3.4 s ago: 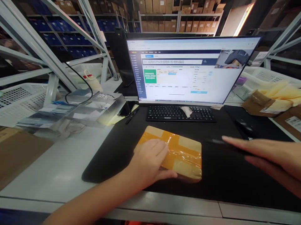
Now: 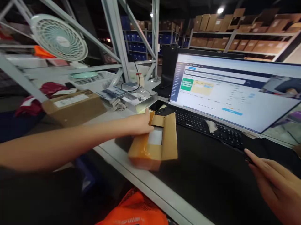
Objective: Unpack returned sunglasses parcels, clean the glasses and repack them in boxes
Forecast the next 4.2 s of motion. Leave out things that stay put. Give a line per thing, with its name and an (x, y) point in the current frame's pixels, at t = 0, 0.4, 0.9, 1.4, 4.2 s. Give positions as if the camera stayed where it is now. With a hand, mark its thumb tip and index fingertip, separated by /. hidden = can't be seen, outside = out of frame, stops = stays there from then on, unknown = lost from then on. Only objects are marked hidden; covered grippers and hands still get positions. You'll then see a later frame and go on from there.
taped brown cardboard box: (153, 142) (151, 144) (153, 144) (150, 143) (149, 133)
black utility knife: hidden (161, 175) (152, 177) (156, 181) hidden
left hand: (151, 130)/(149, 113) (149, 129)/(145, 126) (147, 129)/(143, 126) (143, 128)/(143, 124) (139, 128)/(148, 120)

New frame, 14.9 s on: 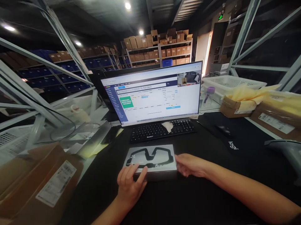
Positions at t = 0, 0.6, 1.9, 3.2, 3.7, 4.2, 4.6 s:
silver box sleeve with glasses print: (151, 160) (152, 163) (133, 160) (92, 167) (92, 175) (91, 167) (91, 167)
silver inner box tray: hidden hidden (179, 150) (173, 154) (165, 200) (156, 201) outside
left hand: (142, 174)/(148, 167) (132, 180)/(130, 147) (110, 181)/(110, 152) (97, 176)/(80, 159) (86, 172)/(75, 163) outside/(128, 192) outside
right hand: (173, 154)/(177, 165) (173, 164)/(182, 167) (195, 153)/(201, 154) (188, 162)/(185, 137) outside outside (177, 176)/(178, 169)

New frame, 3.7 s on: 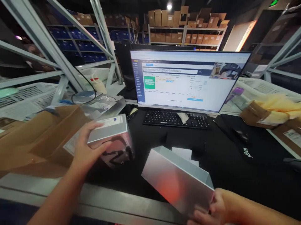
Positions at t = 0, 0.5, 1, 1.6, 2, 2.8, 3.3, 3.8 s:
silver inner box tray: (178, 180) (169, 179) (177, 200) (178, 203) (177, 201) (178, 178) (177, 167) (168, 133)
white paper inserts and packets: (184, 155) (184, 155) (178, 156) (181, 160) (184, 156) (172, 180) (173, 171) hidden
black zippered glasses case: (184, 141) (184, 141) (184, 141) (184, 141) (184, 141) (184, 141) (186, 135) (198, 154)
left hand: (110, 137)/(101, 126) (143, 190)/(144, 164) (150, 210)/(148, 217) (150, 217)/(147, 216) (149, 208)/(148, 214) (152, 190)/(152, 193) (155, 182)/(153, 185) (170, 154)/(168, 134)
right hand: (199, 221)/outside (217, 218)/(208, 221) (185, 164)/(187, 158) (188, 173)/(186, 171) (196, 170)/(196, 173) (193, 186)/(190, 178) (194, 146)/(192, 126) (228, 181)/(190, 154)

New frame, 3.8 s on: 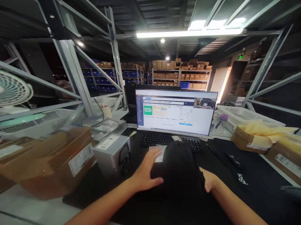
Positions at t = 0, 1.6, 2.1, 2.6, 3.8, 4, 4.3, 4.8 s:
black zippered glasses case: (182, 172) (159, 171) (158, 168) (144, 162) (162, 189) (162, 189) hidden hidden
grey drawstring glasses pouch: hidden hidden hidden (141, 154) (177, 149) (172, 152) (168, 189) (159, 172)
left hand: (161, 175)/(159, 155) (163, 189)/(154, 160) (156, 185)/(150, 159) (136, 156)/(142, 152) (167, 201)/(172, 214) (172, 219)/outside (167, 206)/(167, 171) (161, 189)/(158, 170)
right hand: (207, 196)/(178, 174) (174, 206)/(166, 205) outside (159, 194)/(159, 197) (183, 145)/(181, 147) (181, 152)/(181, 157) (167, 182)/(168, 185) (167, 174)/(164, 165)

